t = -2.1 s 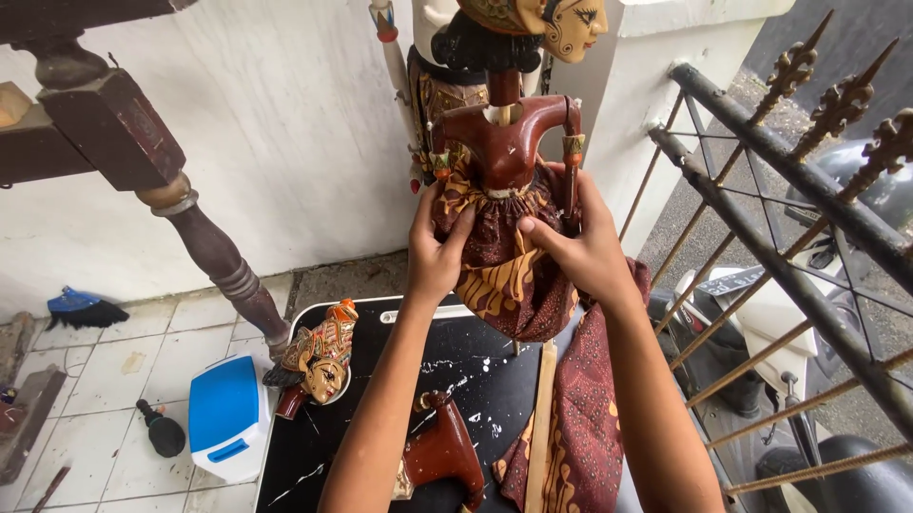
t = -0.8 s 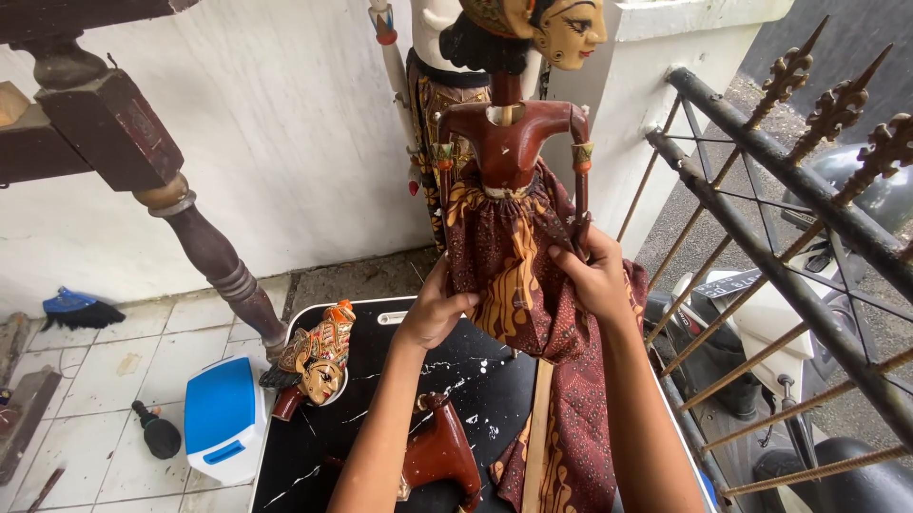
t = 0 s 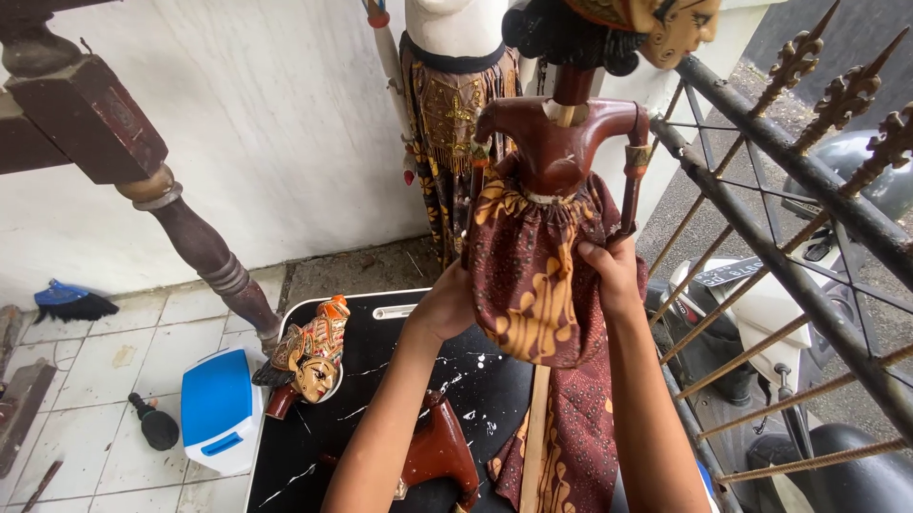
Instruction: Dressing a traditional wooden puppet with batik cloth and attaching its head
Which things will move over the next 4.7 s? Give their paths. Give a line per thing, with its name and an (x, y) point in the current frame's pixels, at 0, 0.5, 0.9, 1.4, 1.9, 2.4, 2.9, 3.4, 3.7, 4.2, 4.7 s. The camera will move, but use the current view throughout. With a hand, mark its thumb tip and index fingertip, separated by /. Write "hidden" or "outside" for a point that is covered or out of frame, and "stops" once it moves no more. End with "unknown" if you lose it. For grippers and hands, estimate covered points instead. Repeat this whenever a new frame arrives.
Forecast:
wooden puppet with maroon batik skirt: (546, 205) (553, 225) (545, 226) (555, 224) (549, 215) (511, 210) (494, 208) (488, 200) (486, 193) (472, 211) (458, 191)
left hand: (466, 251)/(498, 241) (511, 287)/(502, 246) (447, 266)/(465, 249) (453, 267)/(465, 245) (439, 201)/(415, 173) (515, 184)/(477, 133) (485, 175)/(448, 135) (478, 165)/(443, 130) (470, 148)/(439, 124) (450, 180)/(425, 144) (429, 148)/(403, 118)
right hand: (577, 244)/(573, 225) (567, 271)/(585, 176) (540, 257)/(558, 205) (551, 257)/(574, 203) (548, 242)/(570, 181) (558, 250)/(558, 228) (508, 326)/(547, 273) (545, 337)/(550, 314) (507, 342)/(533, 297) (504, 326)/(501, 297) (492, 335)/(504, 313)

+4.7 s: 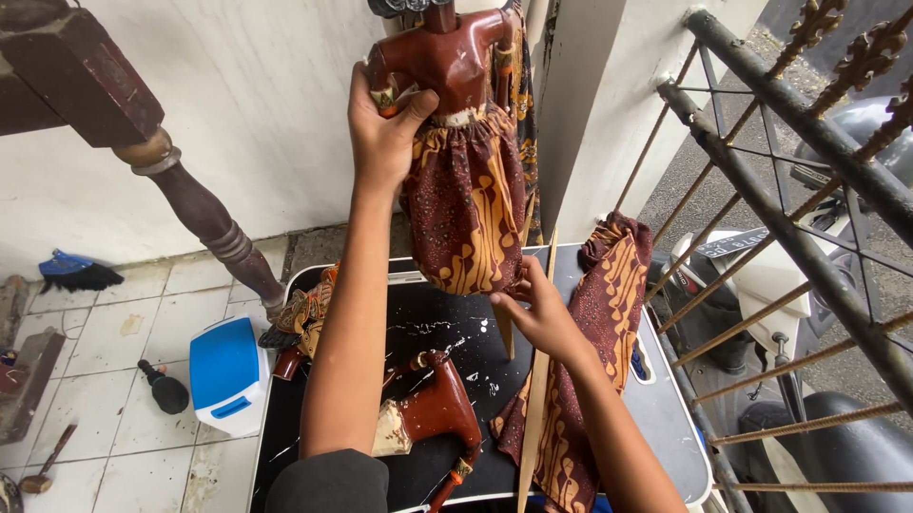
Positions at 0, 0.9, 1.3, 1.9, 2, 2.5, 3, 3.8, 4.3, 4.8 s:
wooden puppet with maroon batik skirt: (459, 147) (470, 189) (468, 197) (483, 214) (485, 214) (491, 212) (490, 216) (459, 215) stops
left hand: (430, 98)/(402, 67) (445, 146)/(431, 122) (441, 155)/(420, 129) (457, 186)/(424, 164) (449, 196)/(416, 173) (489, 341)/(476, 306) (442, 192)/(431, 176) (413, 78)/(421, 75) (406, 94)/(408, 96) (396, 78)/(407, 71)
right hand: (493, 295)/(505, 274) (468, 245)/(501, 187) (511, 170)/(514, 169) (488, 171)/(494, 164) (486, 169)/(491, 167) (497, 166)/(494, 170) (496, 173)/(493, 179) (467, 180)/(453, 183) stops

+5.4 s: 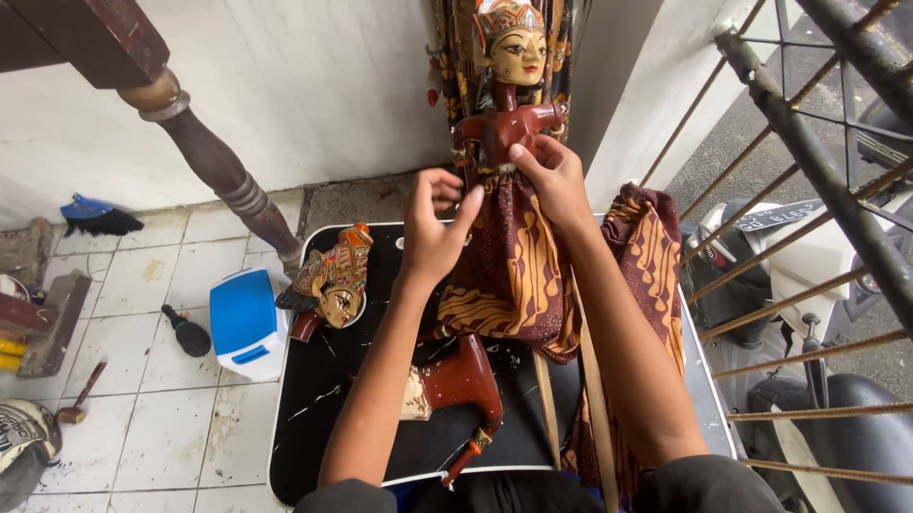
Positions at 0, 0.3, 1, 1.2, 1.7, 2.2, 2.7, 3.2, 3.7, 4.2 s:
wooden puppet with maroon batik skirt: (509, 188) (511, 192) (507, 193) (514, 197) (516, 211) (502, 201) (504, 202) (486, 187) (482, 188) (479, 182)
left hand: (480, 195)/(454, 184) (510, 67)/(442, 23) (478, 81)/(463, 42) (465, 104)/(447, 67) (496, 149)/(488, 140) (465, 136)/(468, 122) (463, 131)/(466, 123) (445, 114)/(445, 103) (444, 125)/(444, 118) (444, 115)/(442, 114)
right hand: (511, 147)/(514, 142) (510, 148)/(509, 150) (515, 153)/(507, 149) (521, 155)/(513, 154) (535, 168)/(523, 143) (511, 324)/(541, 277) (543, 334)/(528, 319) (526, 344)/(536, 310) (515, 347)/(515, 317) (539, 354)/(508, 324)

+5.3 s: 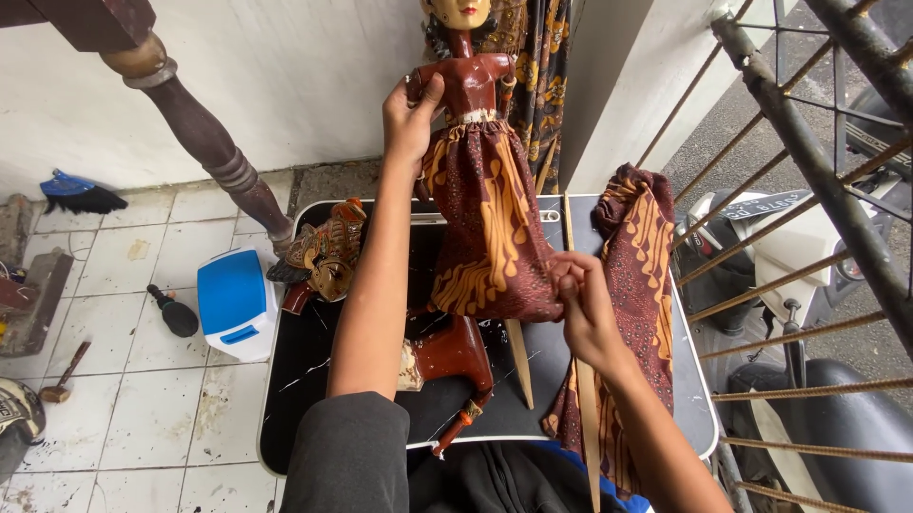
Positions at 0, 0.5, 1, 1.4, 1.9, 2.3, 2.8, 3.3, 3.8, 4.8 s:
wooden puppet with maroon batik skirt: (478, 150) (471, 149) (467, 157) (479, 165) (504, 171) (558, 123) (583, 107) (599, 106) (600, 107) (568, 122)
left hand: (439, 80)/(439, 74) (427, 78)/(427, 72) (425, 82)/(428, 73) (437, 91)/(440, 86) (474, 89)/(485, 89) (460, 174)/(464, 181) (462, 170)/(495, 163) (485, 208)/(500, 197) (427, 194)/(415, 190) (556, 57)/(509, 20)
right hand: (568, 278)/(556, 258) (552, 305)/(551, 287) (512, 374)/(515, 371) (570, 229)/(566, 238) (501, 119)/(506, 127) (594, 45)/(585, 55) (638, 23)/(628, 46) (647, 23)/(641, 33) (665, 25)/(654, 34) (601, 48)/(574, 36)

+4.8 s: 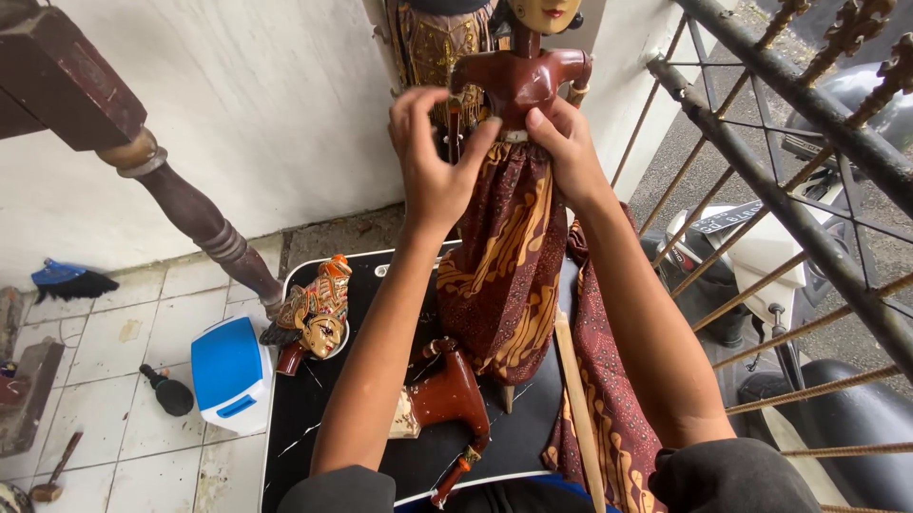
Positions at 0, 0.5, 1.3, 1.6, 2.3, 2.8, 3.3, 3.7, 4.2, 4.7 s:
wooden puppet with maroon batik skirt: (514, 174) (492, 197) (446, 147) (425, 100) outside outside outside outside outside outside
left hand: (491, 125)/(451, 99) (487, 191)/(438, 173) (463, 161)/(437, 124) (433, 104)/(412, 76) outside outside outside outside outside outside
right hand: (528, 114)/(509, 104) (503, 132)/(486, 140) (450, 87)/(446, 88) (453, 95)/(463, 52) outside outside outside outside outside outside

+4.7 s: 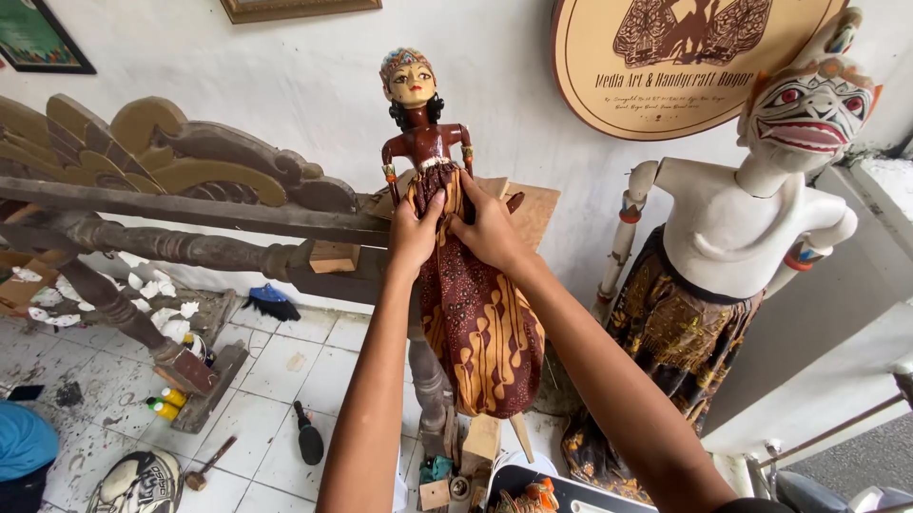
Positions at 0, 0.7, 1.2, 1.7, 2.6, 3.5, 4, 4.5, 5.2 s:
wooden puppet with maroon batik skirt: (447, 222) (445, 226) (436, 226) (439, 236) (460, 219) (478, 228) (469, 247) (465, 247) (465, 262)
brown cardboard sheet: (511, 211) (506, 211) (504, 213) (513, 212) (530, 211) hidden hidden hidden hidden
left hand: (439, 195)/(433, 199) (438, 206)/(433, 212) (430, 209)/(421, 207) (431, 210)/(416, 201) (457, 197)/(422, 182) (475, 197)/(450, 187) (466, 210)/(446, 208) (461, 203)/(441, 201) (453, 200)/(428, 180)
right hand: (450, 219)/(460, 168) (448, 232)/(459, 181) (443, 235)/(449, 175) (441, 238)/(446, 180) (465, 228)/(471, 166) (477, 231)/(493, 174) (470, 242)/(482, 193) (465, 233)/(473, 190) (460, 225)/(464, 189)

